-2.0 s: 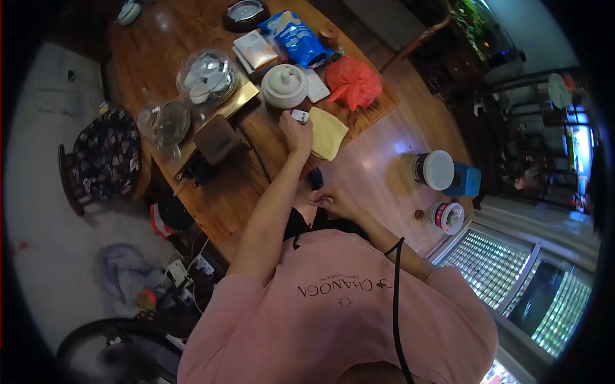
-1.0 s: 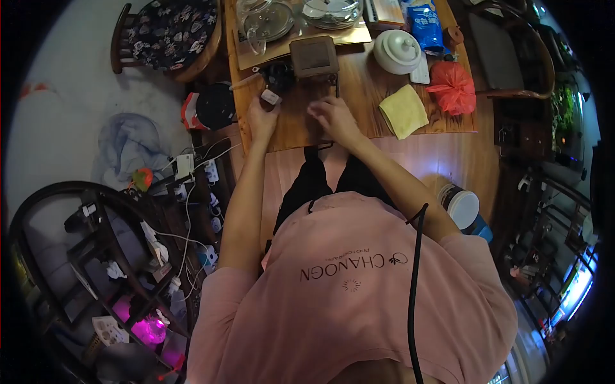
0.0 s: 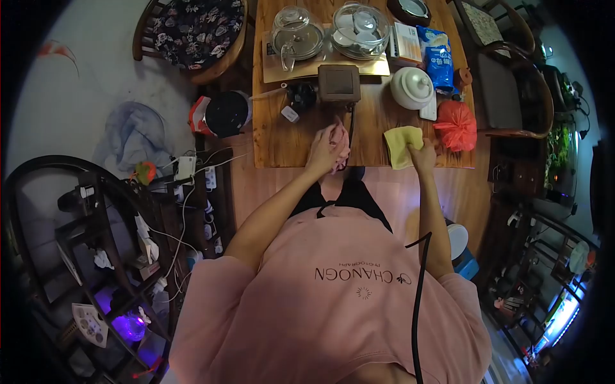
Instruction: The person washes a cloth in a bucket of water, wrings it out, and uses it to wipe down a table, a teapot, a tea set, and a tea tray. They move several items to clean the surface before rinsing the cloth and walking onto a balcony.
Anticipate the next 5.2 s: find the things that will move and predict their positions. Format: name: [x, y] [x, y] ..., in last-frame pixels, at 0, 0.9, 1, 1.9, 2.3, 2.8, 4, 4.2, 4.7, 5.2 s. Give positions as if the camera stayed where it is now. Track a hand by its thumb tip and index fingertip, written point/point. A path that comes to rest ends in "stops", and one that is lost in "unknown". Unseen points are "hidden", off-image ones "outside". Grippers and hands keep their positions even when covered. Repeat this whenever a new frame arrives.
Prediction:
yellow cloth: [403, 146] [280, 142] [268, 134] [273, 121] stops
small clay teapot: [463, 77] [463, 77] [463, 77] [466, 76] [459, 76] [403, 72] [335, 74] stops
small black and silver lighter: hidden hidden hidden hidden hidden hidden [480, 96] [468, 97] [452, 98] [473, 100]
left hand: [342, 143]/[336, 128] [266, 136]/[272, 129] [261, 126]/[261, 119] [279, 135]/[267, 118] [274, 157]/[258, 145] [286, 133]/[276, 119] [274, 144]/[262, 129] [268, 151]/[256, 140] [296, 161]/[288, 147] [289, 164]/[282, 147]
right hand: [408, 146]/[420, 140] [280, 146]/[285, 132] [277, 137]/[283, 123] [464, 81]/[478, 74] [453, 75]/[464, 67] [404, 84]/[402, 54] [353, 76]/[367, 43] [462, 76]/[467, 74] [452, 99]/[457, 96] [469, 96]/[469, 103]

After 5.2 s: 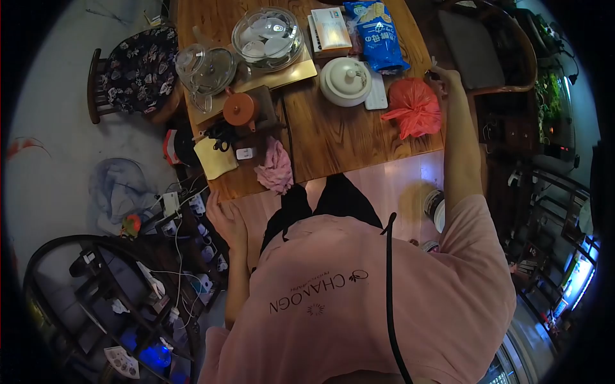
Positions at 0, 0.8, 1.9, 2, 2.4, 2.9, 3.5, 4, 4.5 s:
small black and silver lighter: [432, 69] [360, 113] [358, 115] [355, 111] [354, 110] [380, 127] [364, 74] [366, 82] [366, 82]
white ceramic lidded pot: [346, 82] [346, 82] [327, 98] [318, 100] [312, 101] stops
flat white case: [377, 93] [377, 93] [377, 93] [377, 93] [377, 93] [364, 79] [348, 81] stops
left hand: [229, 204]/[218, 192] [237, 199]/[229, 184] [346, 117]/[320, 84] [338, 118]/[308, 87] [348, 126]/[327, 100] [369, 115]/[376, 100] [360, 124]/[361, 102] [313, 128]/[300, 113] [279, 178]/[263, 163]
right hand: [428, 66]/[430, 73] [359, 117]/[368, 118] [357, 128]/[365, 117] [354, 124]/[362, 115] [359, 118]/[362, 116] [377, 141]/[384, 136] [362, 90]/[368, 87] [338, 117]/[341, 96] [400, 111]/[426, 89]

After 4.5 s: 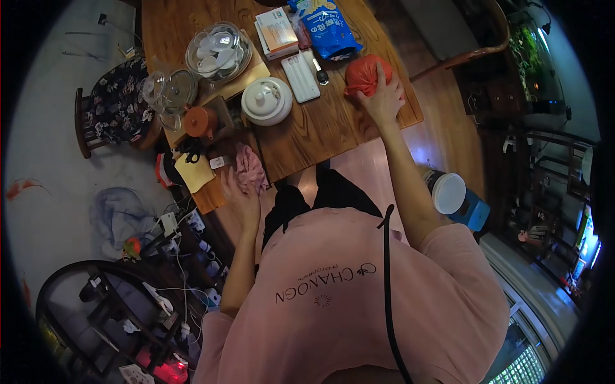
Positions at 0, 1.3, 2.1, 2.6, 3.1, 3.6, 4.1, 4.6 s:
pink cloth: [250, 169] [357, 126] [405, 229] [418, 267] [469, 216] [443, 190] [424, 191] [416, 189]
left hand: [248, 180]/[231, 167] [258, 202]/[258, 197] [277, 214]/[278, 205] [401, 193]/[403, 186] [446, 181]/[446, 177] [450, 194]/[451, 193] [430, 192]/[429, 190] [431, 180]/[429, 178]
right hand: [359, 92]/[379, 64] [360, 149]/[357, 134] [417, 209]/[419, 202] [428, 269]/[424, 270] [472, 218]/[470, 220] [440, 207]/[443, 204] [431, 194]/[429, 193] [426, 190]/[423, 192]

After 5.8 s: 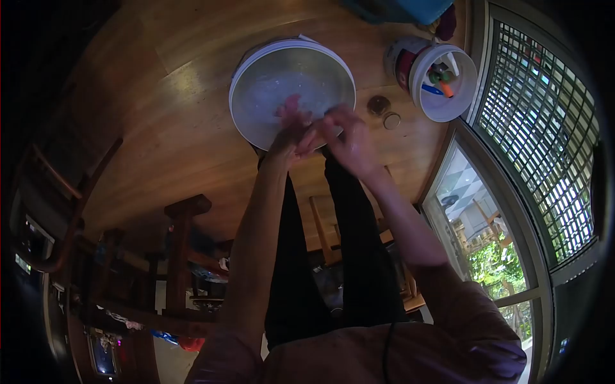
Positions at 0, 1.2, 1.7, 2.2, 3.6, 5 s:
pink cloth: [296, 120] [324, 119] [328, 106] [361, 152] [328, 118] [321, 167]
left hand: [307, 117]/[308, 116] [313, 119]/[324, 117] [328, 123]/[324, 124] [340, 177]/[342, 183] [328, 155]/[312, 147] [266, 179]/[275, 165]
right hand: [319, 127]/[320, 121] [305, 89]/[280, 86] [299, 105]/[290, 96] [325, 136]/[292, 123] [332, 118]/[323, 120] [367, 179]/[355, 168]

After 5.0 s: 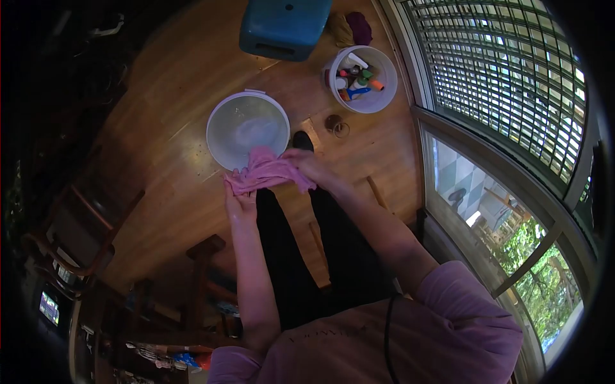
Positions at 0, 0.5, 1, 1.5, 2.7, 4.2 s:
pink cloth: [266, 171] [308, 164] [371, 83] [352, 95] [352, 95] hidden
glass jar of brown liquid: [336, 126] [336, 126] [336, 126] [336, 126] [453, 225] [463, 270]
sliding screen door: [514, 245] [514, 245] [514, 245] [514, 245] [514, 245] [544, 194]
left hand: [223, 178]/[230, 172] [253, 189]/[257, 183] [263, 199]/[265, 197] [253, 201]/[255, 197] [457, 189]/[468, 174] [545, 174]/[538, 173]
right hand: [287, 164]/[280, 160] [317, 153]/[315, 152] [374, 100]/[379, 99] [377, 147]/[376, 139] [449, 237]/[463, 227] [465, 274]/[465, 275]

